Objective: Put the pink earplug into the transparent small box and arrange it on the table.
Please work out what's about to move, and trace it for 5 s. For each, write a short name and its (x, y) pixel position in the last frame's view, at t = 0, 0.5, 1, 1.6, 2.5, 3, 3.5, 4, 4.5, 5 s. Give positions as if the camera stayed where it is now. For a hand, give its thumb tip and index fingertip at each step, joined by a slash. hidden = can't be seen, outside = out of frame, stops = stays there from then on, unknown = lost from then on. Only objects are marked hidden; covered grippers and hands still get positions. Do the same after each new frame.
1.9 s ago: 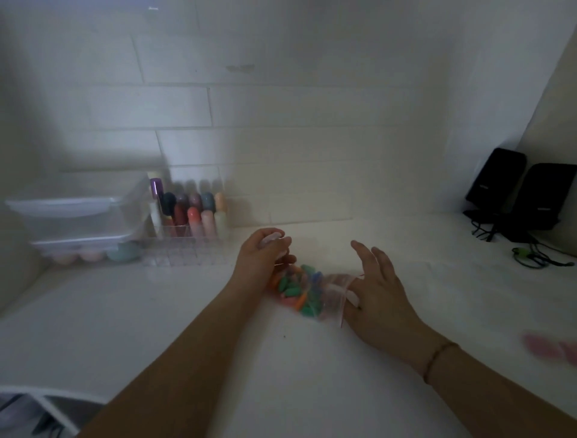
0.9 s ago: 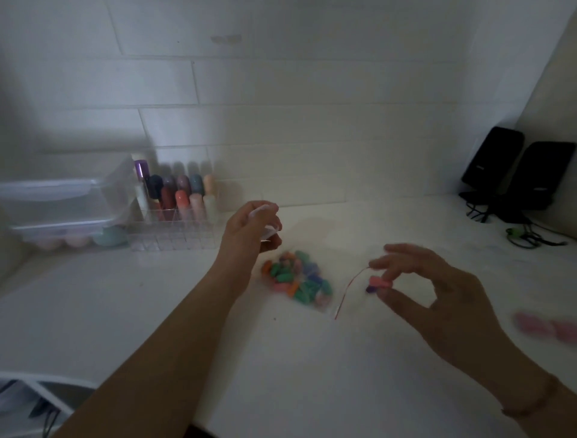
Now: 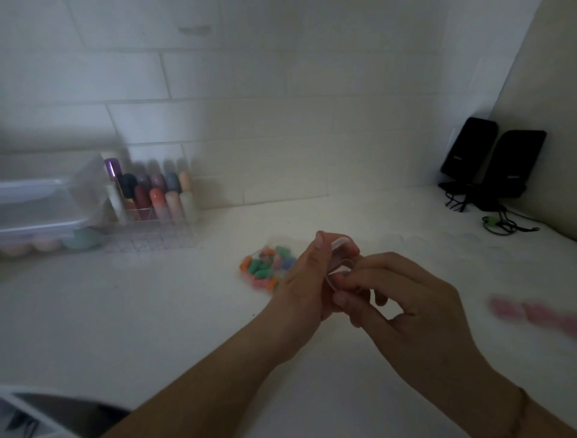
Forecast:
clear zip bag of colorful earplugs: (269, 268) (269, 268) (269, 268) (268, 268) (269, 266) (274, 264) (280, 270) (275, 274) (281, 269) (298, 280)
small transparent hinged box: (340, 269) (306, 251) (271, 237) (244, 227) (225, 225) (231, 225) (236, 227) (238, 229) (246, 231) (250, 234)
pink foam earplug: (341, 278) (305, 258) (270, 241) (246, 231) (228, 227) (234, 229) (239, 229) (242, 231) (247, 233) (250, 236)
left hand: (330, 225)/(360, 254) (282, 204)/(321, 236) (254, 197)/(282, 222) (219, 195)/(252, 212) (202, 202)/(231, 214) (210, 200)/(238, 214) (214, 200)/(243, 217) (216, 203)/(246, 219) (227, 197)/(254, 221) (231, 197)/(260, 220)
right hand: (339, 289)/(335, 278) (365, 276)/(356, 266) (321, 292)/(306, 278) (289, 272)/(285, 276) (276, 268)/(279, 249) (286, 252)/(295, 253) (274, 272)/(278, 267) (255, 290)/(263, 273) (271, 272)/(272, 266) (294, 278)/(302, 281)

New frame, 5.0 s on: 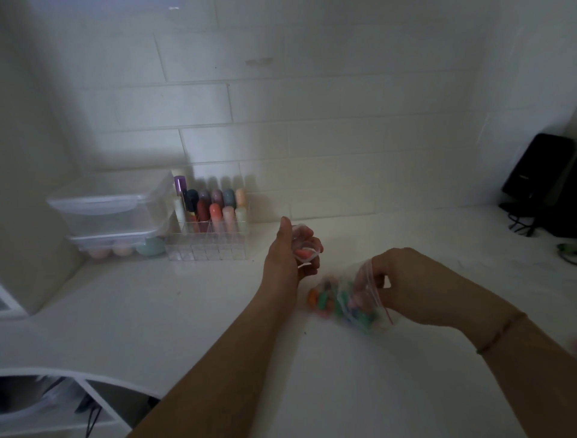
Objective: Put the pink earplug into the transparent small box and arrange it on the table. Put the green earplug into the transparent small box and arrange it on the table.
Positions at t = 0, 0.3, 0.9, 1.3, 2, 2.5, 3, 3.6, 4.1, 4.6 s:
small transparent hinged box: (305, 252) (305, 250) (335, 257) (340, 266) (351, 269) (529, 325) outside (576, 351) stops
small transparent hinged box: hidden hidden hidden hidden hidden hidden (544, 319) (510, 330) (509, 309) (521, 307)
pink foam earplug: (303, 254) (304, 253) (333, 261) (338, 270) hidden hidden hidden hidden hidden hidden
pink foam earplug: hidden (381, 287) (387, 229) (346, 261) hidden hidden hidden hidden hidden hidden
left hand: (287, 215)/(313, 239) (288, 214)/(314, 237) (313, 215)/(343, 240) (319, 222)/(353, 250) (359, 267)/(331, 206) (403, 312)/(422, 286) (427, 320)/(428, 268) (423, 314)/(423, 284) (489, 286)/(513, 310) (503, 288)/(518, 297)
right hand: (349, 299)/(358, 303) (381, 288)/(382, 289) (391, 235)/(394, 229) (349, 264)/(343, 261) (355, 284)/(324, 258) (507, 322)/(503, 295) (565, 352)/(568, 341) (495, 340)/(494, 317) (511, 327)/(512, 283) (529, 311)/(524, 296)

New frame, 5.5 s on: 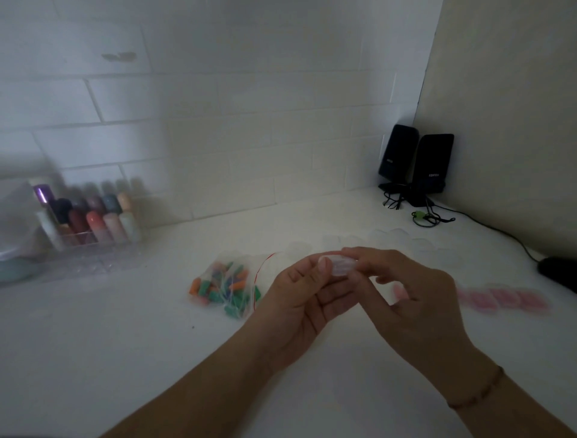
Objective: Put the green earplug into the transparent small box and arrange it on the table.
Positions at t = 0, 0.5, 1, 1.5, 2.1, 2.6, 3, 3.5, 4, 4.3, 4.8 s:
clear zip bag of colorful earplugs: (227, 286) (227, 286) (227, 286) (227, 286) (217, 291) (218, 288) (194, 286) (194, 286) (194, 286) (217, 289) (236, 292)
small transparent hinged box: (339, 266) (336, 273) (357, 298) (154, 209) (176, 242) (181, 247) (193, 253) (274, 281) (271, 272) (224, 263) (181, 253)
green foam earplug: hidden hidden hidden hidden hidden (260, 283) (314, 251) (296, 257) (267, 289) (221, 270) (175, 259)
left hand: (333, 255)/(348, 258) (339, 265)/(346, 264) (372, 325)/(388, 295) (154, 198)/(162, 195) (194, 228)/(183, 229) (195, 233)/(179, 233) (211, 236)/(198, 236) (240, 242)/(299, 276) (242, 248)/(301, 272) (188, 227)/(246, 254) (152, 223)/(192, 238)
right hand: (354, 269)/(347, 256) (351, 274)/(348, 274) (348, 270)/(350, 276) (287, 296)/(278, 292) (243, 298)/(236, 295) (267, 272)/(262, 279) (312, 237)/(307, 248) (320, 268)/(296, 255) (261, 296)/(272, 301) (314, 252)/(309, 247) (254, 289)/(241, 282)

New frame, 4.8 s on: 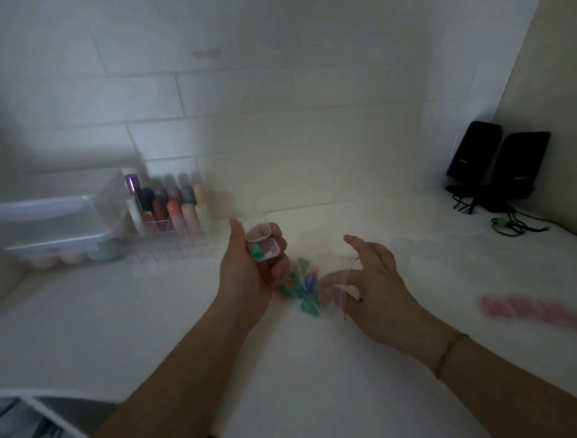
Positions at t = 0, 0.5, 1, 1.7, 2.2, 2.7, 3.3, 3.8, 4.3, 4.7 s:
small transparent hinged box: (263, 247) (262, 249) (378, 291) (446, 314) (447, 309) (442, 312) (429, 319) (435, 312) (435, 314) (431, 310)
green foam earplug: (257, 252) (257, 255) (371, 297) (446, 329) (433, 317) (426, 320) (416, 325) (426, 321) (424, 321) (421, 316)
green foam earplug: hidden hidden (417, 279) (456, 325) (448, 318) (441, 325) (430, 325) (439, 315) (431, 314) (430, 312)
left hand: (236, 215)/(275, 232) (238, 221)/(277, 241) (339, 242)/(399, 283) (414, 280)/(441, 299) (412, 304)/(427, 300) (429, 335)/(413, 270) (419, 346)/(410, 267) (453, 340)/(397, 245) (445, 339)/(394, 244) (442, 338)/(394, 243)
right hand: (329, 288)/(315, 279) (327, 279)/(317, 268) (408, 309)/(420, 280) (436, 269)/(417, 289) (430, 300)/(409, 294) (423, 309)/(395, 295) (418, 310)/(395, 283) (431, 302)/(428, 284) (421, 302)/(420, 292) (426, 296)/(423, 285)

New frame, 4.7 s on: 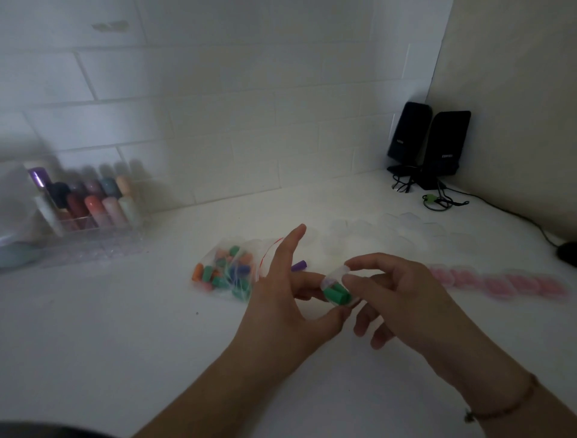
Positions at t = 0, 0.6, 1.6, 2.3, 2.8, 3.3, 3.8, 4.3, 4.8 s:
small transparent hinged box: (338, 289) (344, 286) (350, 284) (361, 269) (386, 274) stops
small transparent hinged box: hidden hidden hidden hidden hidden hidden hidden (208, 233) (197, 236)
green foam earplug: (343, 291) (346, 289) (354, 288) hidden hidden hidden hidden hidden hidden
left hand: (353, 314)/(308, 226) (351, 311)/(308, 225) (350, 297)/(342, 263) (373, 281)/(364, 257) (399, 286)/(392, 265) (314, 279)/(313, 261) (199, 244)/(207, 237) (182, 213)/(228, 236) (176, 225)/(225, 232)
right hand: (339, 275)/(340, 265) (350, 279)/(335, 282) (351, 275)/(335, 271) (369, 255)/(361, 235) (467, 214)/(465, 214) (431, 222)/(432, 220) (313, 239)/(335, 235) (210, 242)/(206, 216) (217, 241)/(217, 229)

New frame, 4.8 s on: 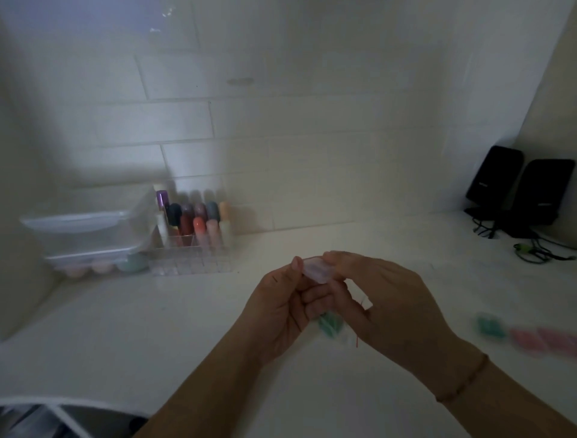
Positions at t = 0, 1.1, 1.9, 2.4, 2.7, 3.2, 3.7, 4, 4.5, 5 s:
clear zip bag of colorful earplugs: (332, 323) (332, 323) (332, 323) (332, 323) (332, 323) (332, 323) (326, 309) (327, 307) (333, 314) (333, 314)
small transparent hinged box: (316, 269) (328, 273) (320, 273) (316, 274) (322, 277) (326, 279) (287, 261) (293, 265) (306, 267) (307, 265)
left hand: (310, 259)/(339, 267) (320, 265)/(336, 268) (316, 273)/(335, 260) (317, 273)/(325, 273) (326, 280)/(331, 273) (330, 284)/(340, 271) (279, 259)/(301, 259) (282, 265)/(307, 263) (294, 262)/(322, 266) (298, 264)/(318, 264)
right hand: (335, 276)/(331, 264) (333, 280)/(330, 265) (332, 273)/(330, 256) (337, 270)/(337, 273) (340, 271)/(345, 284) (370, 230)/(358, 213) (342, 320)/(341, 318) (341, 321)/(340, 321) (376, 270)/(371, 268) (306, 260)/(307, 254)

